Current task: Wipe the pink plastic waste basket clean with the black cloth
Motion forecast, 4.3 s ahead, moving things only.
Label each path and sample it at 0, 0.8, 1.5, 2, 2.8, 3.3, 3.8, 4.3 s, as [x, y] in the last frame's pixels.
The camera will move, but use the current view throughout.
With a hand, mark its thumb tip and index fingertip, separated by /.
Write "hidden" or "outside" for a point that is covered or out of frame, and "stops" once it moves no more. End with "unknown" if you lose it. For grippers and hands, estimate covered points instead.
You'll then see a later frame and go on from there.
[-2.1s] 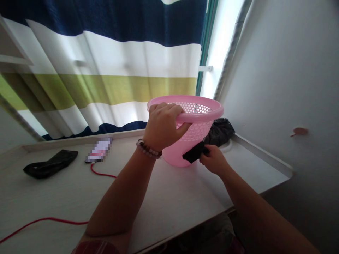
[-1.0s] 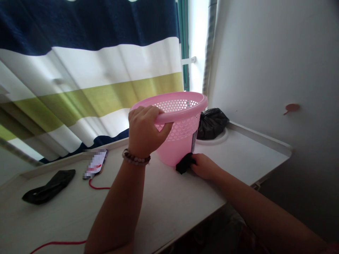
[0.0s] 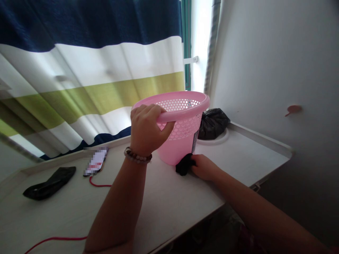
pink plastic waste basket: [175, 128] [171, 130] [166, 134] [167, 133] [168, 131] [169, 131] [168, 132] [166, 134]
black cloth: [184, 164] [187, 154] [183, 160] [178, 160] [174, 168] [172, 163] stops
left hand: [172, 120]/[165, 118] [171, 121]/[165, 119] [167, 122]/[159, 124] [167, 123]/[160, 122] stops
right hand: [193, 167]/[187, 165] [196, 156]/[190, 157] [189, 157]/[190, 164] [186, 161]/[185, 168] [181, 167]/[180, 173] [178, 162]/[176, 168] [180, 164]/[179, 170] [179, 164]/[180, 170]

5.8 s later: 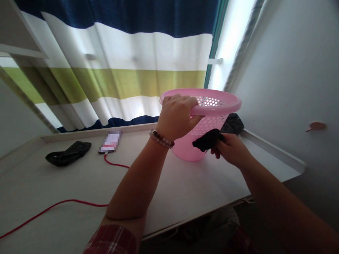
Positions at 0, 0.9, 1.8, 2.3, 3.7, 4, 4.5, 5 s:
pink plastic waste basket: [197, 123] [197, 123] [204, 126] [202, 127] [195, 128] stops
black cloth: [207, 140] [199, 146] [191, 164] [188, 165] [187, 170] [194, 154] [194, 152] [190, 164]
left hand: [204, 113]/[196, 111] [207, 114]/[195, 111] [201, 121]/[180, 115] [198, 121]/[178, 114] [201, 121]/[177, 116] [201, 121]/[177, 115] [202, 120]/[176, 114] [200, 119]/[174, 114]
right hand: [213, 141]/[212, 150] [206, 148]/[203, 155] [199, 167]/[196, 172] [197, 167]/[192, 172] [194, 171]/[192, 172] [200, 158]/[201, 165] [201, 157]/[199, 163] [199, 166]/[197, 172]

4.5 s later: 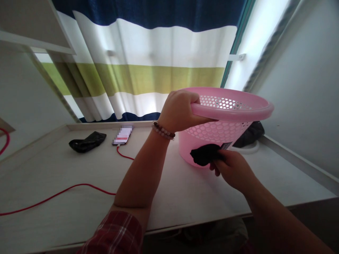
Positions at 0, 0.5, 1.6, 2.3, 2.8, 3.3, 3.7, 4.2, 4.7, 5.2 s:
pink plastic waste basket: [215, 127] [213, 127] [218, 127] [222, 127] [222, 129] [226, 129] [226, 129] [225, 129] [223, 129] [222, 128]
black cloth: [205, 154] [199, 166] [206, 153] [202, 164] [200, 169] [201, 173] [202, 171] [205, 171] [208, 170] [221, 162]
left hand: [219, 120]/[191, 113] [218, 120]/[189, 111] [217, 119]/[195, 114] [215, 119]/[199, 113] [217, 120]/[197, 113] [221, 121]/[200, 114] [221, 119]/[202, 113] [221, 122]/[199, 114] stops
right hand: [213, 160]/[210, 167] [209, 169]/[206, 175] [219, 161]/[212, 164] [214, 170]/[209, 173] [213, 175]/[207, 173] [212, 180]/[207, 177] [213, 182]/[205, 175] [220, 183]/[206, 165] [218, 179]/[209, 166] [230, 174]/[221, 153]

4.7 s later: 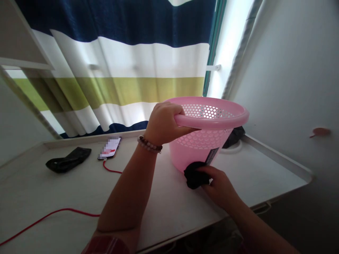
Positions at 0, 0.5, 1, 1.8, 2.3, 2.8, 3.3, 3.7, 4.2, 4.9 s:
black cloth: [196, 175] [205, 166] [198, 175] [197, 176] [197, 181] [198, 167] [202, 168] [204, 169] [200, 181] [198, 186]
right hand: [205, 183]/[196, 171] [213, 177]/[204, 157] [206, 183]/[198, 167] [206, 184]/[198, 168] [201, 187]/[195, 177] [207, 178]/[202, 159] unknown

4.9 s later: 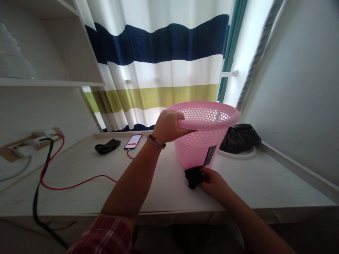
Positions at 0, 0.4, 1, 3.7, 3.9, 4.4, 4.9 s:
pink plastic waste basket: [199, 135] [203, 137] [203, 139] [179, 113] [175, 113] [173, 114] [179, 110]
black cloth: [194, 177] [199, 154] [223, 158] [210, 99] [185, 96] [188, 100] [173, 103]
left hand: [196, 131]/[180, 127] [197, 128]/[181, 125] [195, 127]/[181, 123] [159, 104]/[159, 106] [161, 102]/[163, 101] [160, 104]/[162, 102] [162, 102]/[164, 100]
right hand: [201, 181]/[195, 172] [206, 162]/[201, 149] [225, 155]/[221, 154] [210, 88]/[213, 98] [184, 93]/[184, 98] [192, 97]/[192, 102] [163, 93]/[166, 99]

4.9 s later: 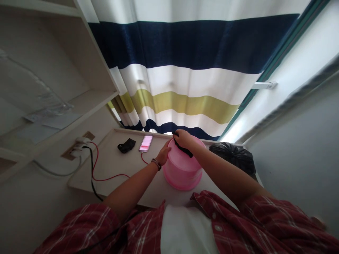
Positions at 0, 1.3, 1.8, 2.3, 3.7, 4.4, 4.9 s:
pink plastic waste basket: [184, 164] [183, 163] [184, 163] [188, 163] [190, 162] [189, 163] [187, 162]
black cloth: [182, 146] [177, 145] [170, 144] [176, 161] [193, 167] [206, 144] [197, 135]
left hand: [172, 146]/[174, 139] [170, 146]/[173, 138] [172, 149]/[172, 144] [171, 136]/[175, 132] [183, 144]/[181, 133] [178, 141]/[180, 134] [176, 140]/[179, 135]
right hand: [174, 135]/[176, 136] [175, 139]/[175, 136] [171, 150]/[169, 149] [172, 173]/[169, 171] [208, 178]/[200, 164] [219, 137]/[219, 142] [194, 134]/[196, 139]

